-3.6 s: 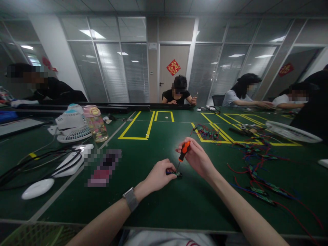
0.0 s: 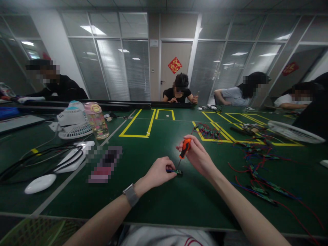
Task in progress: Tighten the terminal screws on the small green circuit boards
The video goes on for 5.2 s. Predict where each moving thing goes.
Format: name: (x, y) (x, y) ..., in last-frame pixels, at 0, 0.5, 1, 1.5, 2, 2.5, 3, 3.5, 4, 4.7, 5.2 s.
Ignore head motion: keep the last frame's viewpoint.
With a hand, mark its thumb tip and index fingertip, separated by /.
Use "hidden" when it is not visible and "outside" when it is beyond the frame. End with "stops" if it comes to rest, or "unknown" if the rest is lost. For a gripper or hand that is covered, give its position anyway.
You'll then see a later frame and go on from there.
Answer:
right hand: (191, 141)/(185, 138) (191, 141)/(185, 137) (190, 143)/(188, 142) (191, 141)/(186, 141) (191, 141)/(185, 139) (190, 143)/(185, 140) (190, 142)/(186, 138) (191, 142)/(186, 140) (190, 142)/(184, 136) (192, 141)/(189, 143) (193, 141)/(188, 142)

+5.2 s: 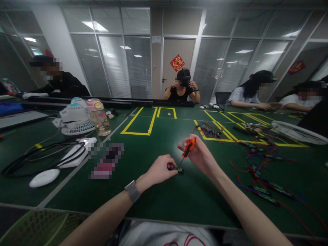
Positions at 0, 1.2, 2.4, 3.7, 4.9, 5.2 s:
right hand: (196, 139)/(191, 140) (195, 139)/(190, 135) (194, 138)/(189, 140) (189, 142)/(183, 140) (187, 145)/(184, 142) (186, 145)/(183, 141)

